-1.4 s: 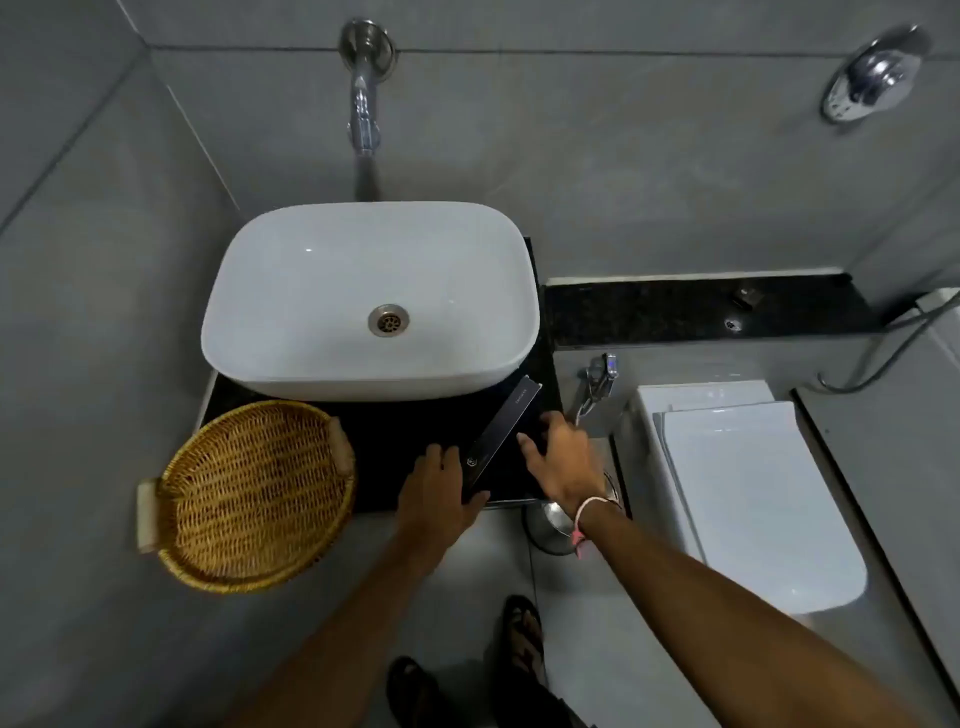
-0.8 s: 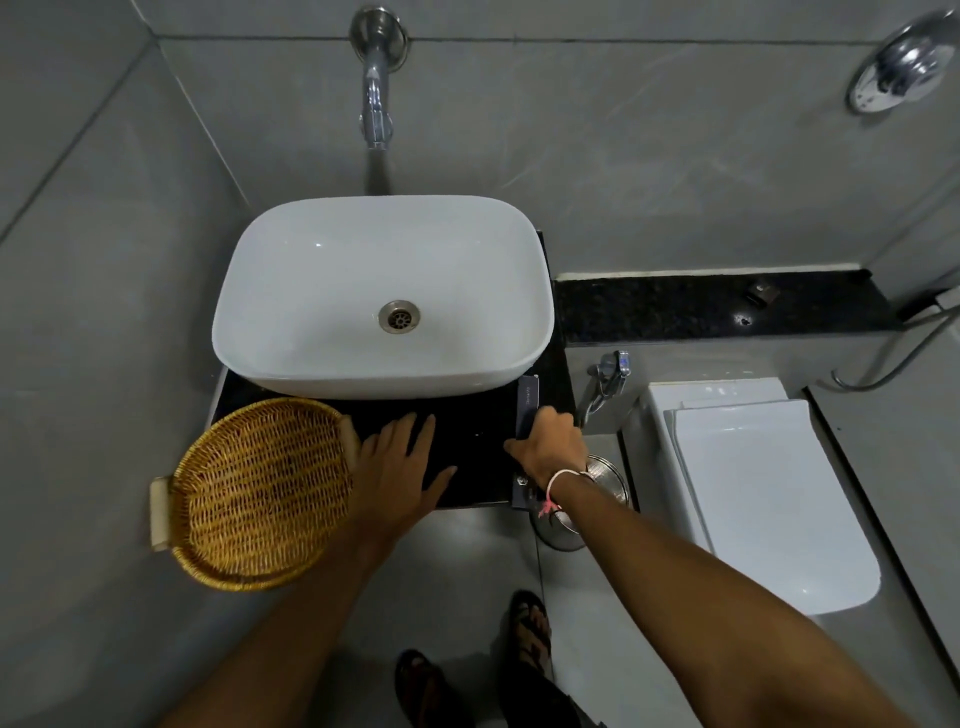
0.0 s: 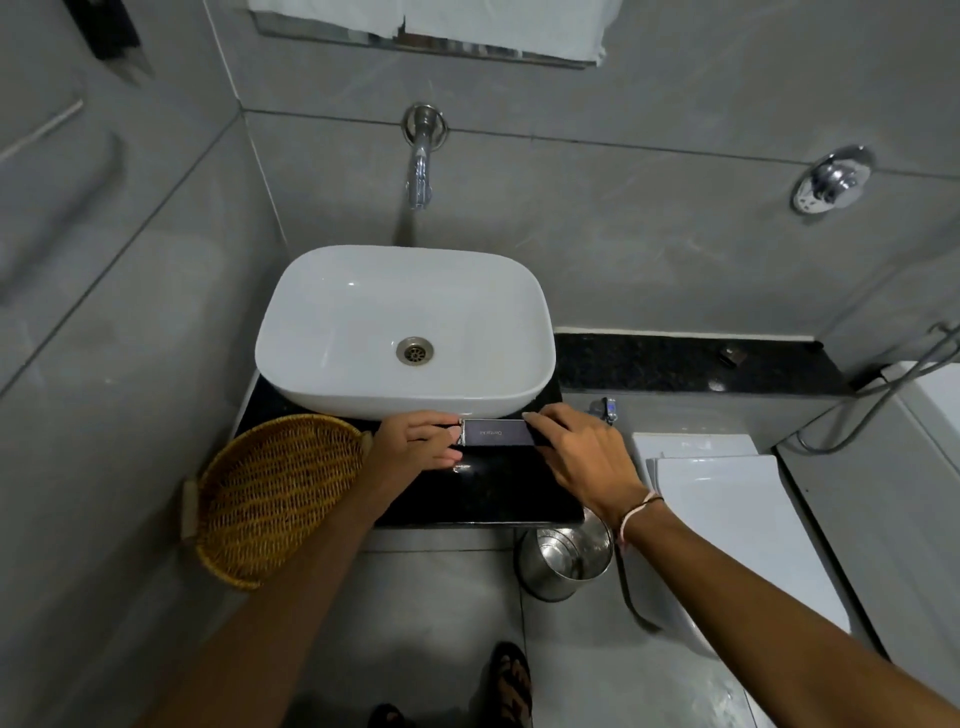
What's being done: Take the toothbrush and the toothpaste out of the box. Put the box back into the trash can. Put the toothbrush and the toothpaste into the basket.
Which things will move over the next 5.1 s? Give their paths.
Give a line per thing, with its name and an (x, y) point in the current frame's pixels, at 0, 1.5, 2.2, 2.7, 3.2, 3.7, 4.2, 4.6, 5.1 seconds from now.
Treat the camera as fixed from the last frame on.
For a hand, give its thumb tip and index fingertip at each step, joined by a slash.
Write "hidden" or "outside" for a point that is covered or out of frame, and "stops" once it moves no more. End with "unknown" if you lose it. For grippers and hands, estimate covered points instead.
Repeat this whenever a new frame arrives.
slim dark cardboard box: (502, 432) (509, 375) (596, 426) (623, 498) (594, 501) (576, 526) (566, 544) (566, 544) hidden
white toothbrush: hidden hidden (476, 421) (585, 419) (635, 389) (631, 401) (575, 429) (459, 451) (318, 463)
small toothpaste tube: hidden (436, 430) (454, 433) (569, 431) (605, 395) (598, 405) (507, 427) (413, 450) (255, 489)
left hand: (455, 432)/(460, 423) (427, 411)/(436, 412) (430, 430)/(440, 431) (556, 424)/(556, 422) (623, 393)/(617, 385) (619, 403)/(614, 396) (555, 426)/(552, 419) (438, 438)/(434, 428) (251, 471)/(223, 441)
right hand: (544, 448)/(530, 414) (554, 377)/(512, 347) (622, 467)/(621, 442) (618, 517)/(630, 508) (596, 507)/(604, 498) (596, 520)/(615, 490) (593, 458)/(591, 413) (481, 469)/(478, 456) (341, 487)/(348, 482)

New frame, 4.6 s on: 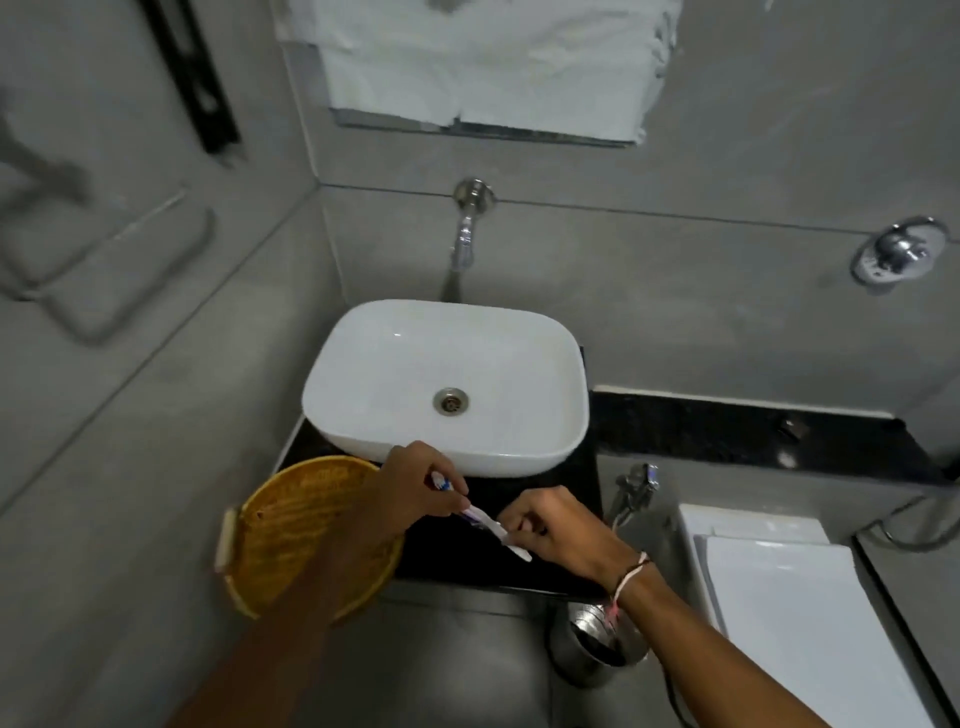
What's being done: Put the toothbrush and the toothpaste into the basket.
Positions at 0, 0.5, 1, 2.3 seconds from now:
white toothbrush: (485, 519) (351, 513) (324, 486) (325, 483)
small toothpaste tube: (442, 512) (292, 531) (260, 520) hidden
left hand: (466, 503)/(463, 492) (291, 512)/(273, 481) (272, 510)/(247, 496) (288, 522)/(294, 526)
right hand: (506, 541)/(504, 526) (370, 540)/(377, 536) (336, 503)/(341, 500) (370, 523)/(362, 496)

